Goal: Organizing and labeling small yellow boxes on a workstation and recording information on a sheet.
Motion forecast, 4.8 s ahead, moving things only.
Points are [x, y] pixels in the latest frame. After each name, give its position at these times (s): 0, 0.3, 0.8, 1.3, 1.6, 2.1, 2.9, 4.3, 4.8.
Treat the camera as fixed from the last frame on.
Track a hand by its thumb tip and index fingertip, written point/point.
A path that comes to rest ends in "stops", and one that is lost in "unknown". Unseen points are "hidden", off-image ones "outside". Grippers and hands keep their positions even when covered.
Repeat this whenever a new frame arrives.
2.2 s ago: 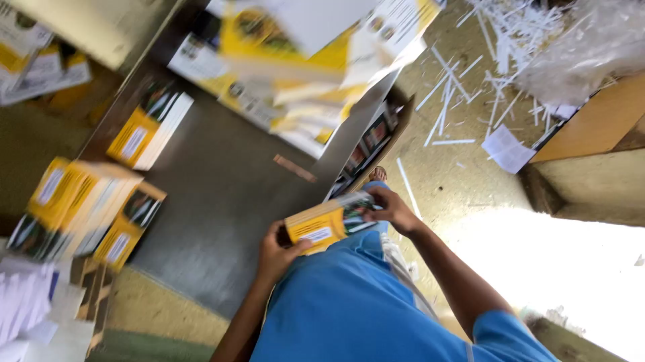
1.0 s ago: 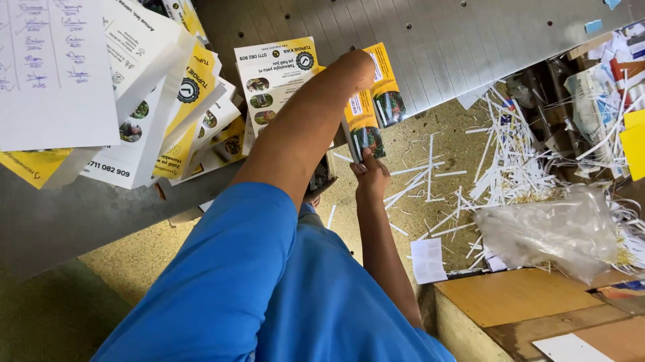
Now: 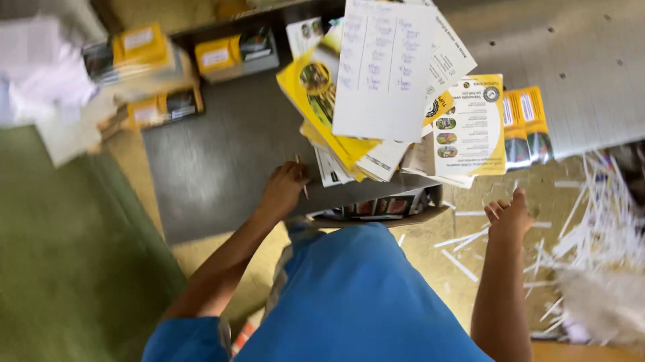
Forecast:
orange pen: [301, 176] [291, 174] [318, 214] [521, 122] outside [446, 29] [429, 43] [341, 229] [281, 178]
left hand: [301, 181]/[309, 181] [286, 172]/[283, 169] [291, 229]/[294, 216] [330, 206]/[336, 166] [343, 167]/[344, 123] [352, 140]/[348, 118] [363, 129]/[369, 88] [353, 194]/[338, 140] [181, 162]/[183, 158]
right hand: [523, 189]/[513, 203] [476, 240]/[479, 235] [304, 222]/[298, 222] [440, 80]/[434, 94] outside/[415, 2] [388, 26]/[392, 30] [380, 45]/[379, 44] [336, 233]/[330, 230] [287, 193]/[294, 197]

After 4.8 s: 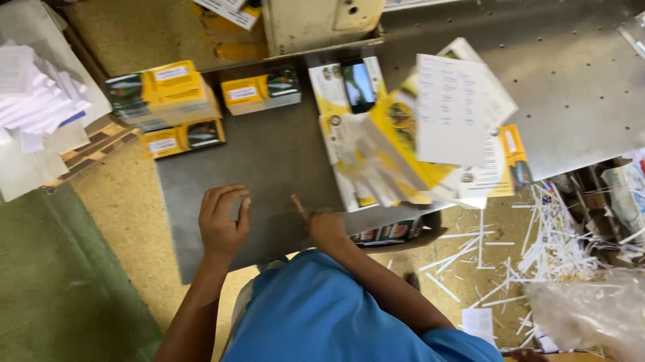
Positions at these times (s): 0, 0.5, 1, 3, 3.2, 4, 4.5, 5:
orange pen: [301, 210] [316, 187] [303, 205] [543, 310] [378, 241] hidden hidden hidden
bundle of yellow printed cards: [153, 88] [153, 88] [153, 88] [153, 88] [153, 88] [156, 88] [174, 95] [175, 95]
left hand: [247, 196]/[247, 192] [178, 191]/[176, 182] [252, 203]/[252, 193] [265, 138]/[258, 106] [271, 161]/[270, 131] [143, 117]/[113, 80] [151, 111]/[134, 95] [147, 109]/[131, 93]
right hand: [311, 225]/[317, 228] [324, 201]/[330, 202] [306, 222]/[312, 220] [492, 256]/[501, 269] [341, 233]/[328, 222] [191, 91]/[212, 94] [183, 92]/[206, 90] [187, 89]/[211, 86]

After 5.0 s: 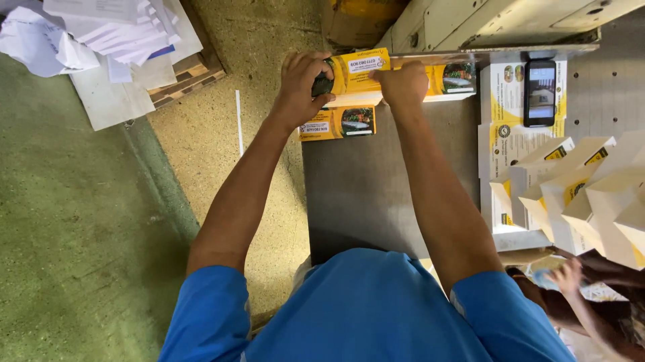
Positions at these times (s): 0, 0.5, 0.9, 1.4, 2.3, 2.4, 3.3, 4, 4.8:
bundle of yellow printed cards: [349, 76] [347, 75] [337, 81] [377, 204] [395, 199] [393, 192] [396, 190] [435, 155] [436, 113]
left hand: [334, 96]/[327, 77] [332, 95]/[327, 76] [326, 132]/[354, 120] [357, 210]/[347, 188] [372, 205]/[352, 180] [373, 209]/[350, 178] [374, 200]/[355, 173] [415, 163]/[394, 147] [412, 118]/[397, 114]
right hand: [368, 73]/[396, 75] [370, 68]/[373, 73] [362, 76]/[370, 70] [399, 209]/[406, 192] [409, 209]/[437, 184] [407, 213]/[439, 187] [407, 206]/[441, 184] [460, 164]/[464, 147] [457, 115]/[466, 109]

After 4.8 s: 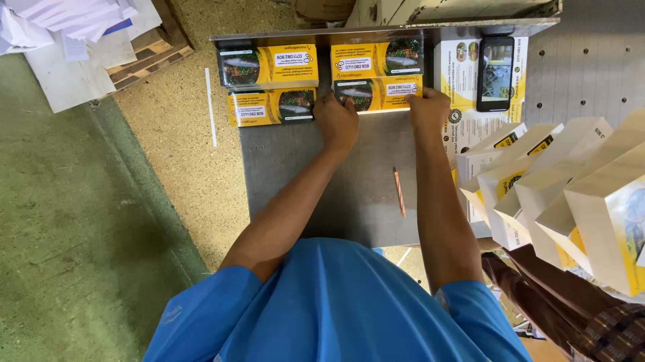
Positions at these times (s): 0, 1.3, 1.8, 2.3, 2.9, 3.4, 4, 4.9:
thin bunch of yellow printed cards: [273, 107] [273, 107] [270, 105] [267, 106] [264, 112] [358, 116] [375, 95] [375, 95]
left hand: [350, 101]/[336, 95] [276, 117]/[276, 106] [276, 115]/[272, 106] [268, 111]/[268, 106] [263, 138]/[259, 135] [321, 126]/[312, 122] [336, 115]/[329, 111] [368, 112]/[375, 88]
right hand: [403, 97]/[415, 90] [293, 128]/[290, 120] [306, 114]/[308, 116] [304, 110]/[299, 110] [301, 109]/[307, 108] [393, 119]/[403, 118] [403, 118]/[422, 99] [383, 115]/[393, 82]

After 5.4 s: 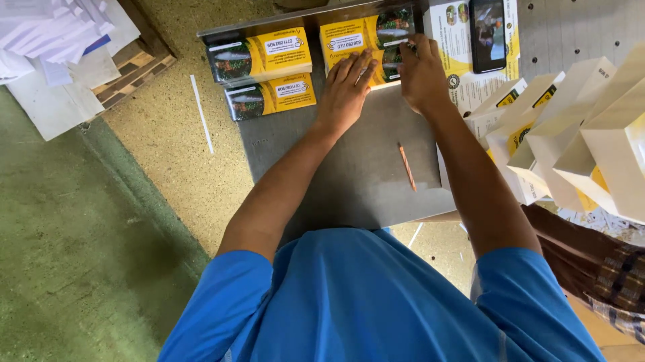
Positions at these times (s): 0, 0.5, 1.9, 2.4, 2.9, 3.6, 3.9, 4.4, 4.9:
bundle of yellow printed cards: [376, 70] [373, 75] [292, 203] [328, 228] [358, 220] [357, 193] [361, 187] [356, 196] [357, 202]
left hand: [368, 89]/[375, 62] [366, 92]/[355, 66] [272, 220]/[249, 211] [308, 232]/[299, 219] [338, 214]/[336, 197] [334, 199]/[316, 164] [337, 197]/[319, 166] [336, 204]/[324, 182] [335, 201]/[325, 192]
right hand: [398, 65]/[400, 48] [402, 69]/[403, 46] [317, 186]/[318, 163] [356, 227]/[363, 216] [384, 238]/[385, 224] [374, 210]/[407, 184] [378, 205]/[411, 182] [380, 201]/[390, 184] [411, 176]/[407, 172]

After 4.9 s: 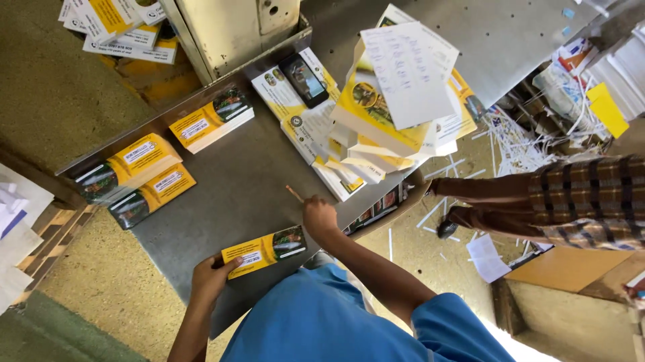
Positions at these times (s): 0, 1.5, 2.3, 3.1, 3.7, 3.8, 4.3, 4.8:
orange pen: [297, 196] [452, 52] [309, 213] [305, 204] [305, 204] [305, 204] [305, 204] hidden
bundle of yellow printed cards: [264, 251] [269, 252] [269, 252] [287, 253] [328, 252] [342, 249] [523, 194] [519, 107]
left hand: [243, 259]/[236, 256] [447, 152]/[424, 129] [226, 242]/[216, 247] [257, 252]/[248, 248] [309, 268]/[308, 275] [326, 265]/[322, 267] [514, 186]/[494, 178] [498, 91]/[486, 90]
right hand: [311, 208]/[309, 206] [436, 59]/[427, 60] [314, 222]/[325, 220] [315, 253]/[323, 249] [354, 240]/[361, 235] [368, 238]/[363, 229] [535, 211]/[523, 204] [544, 128]/[530, 130]

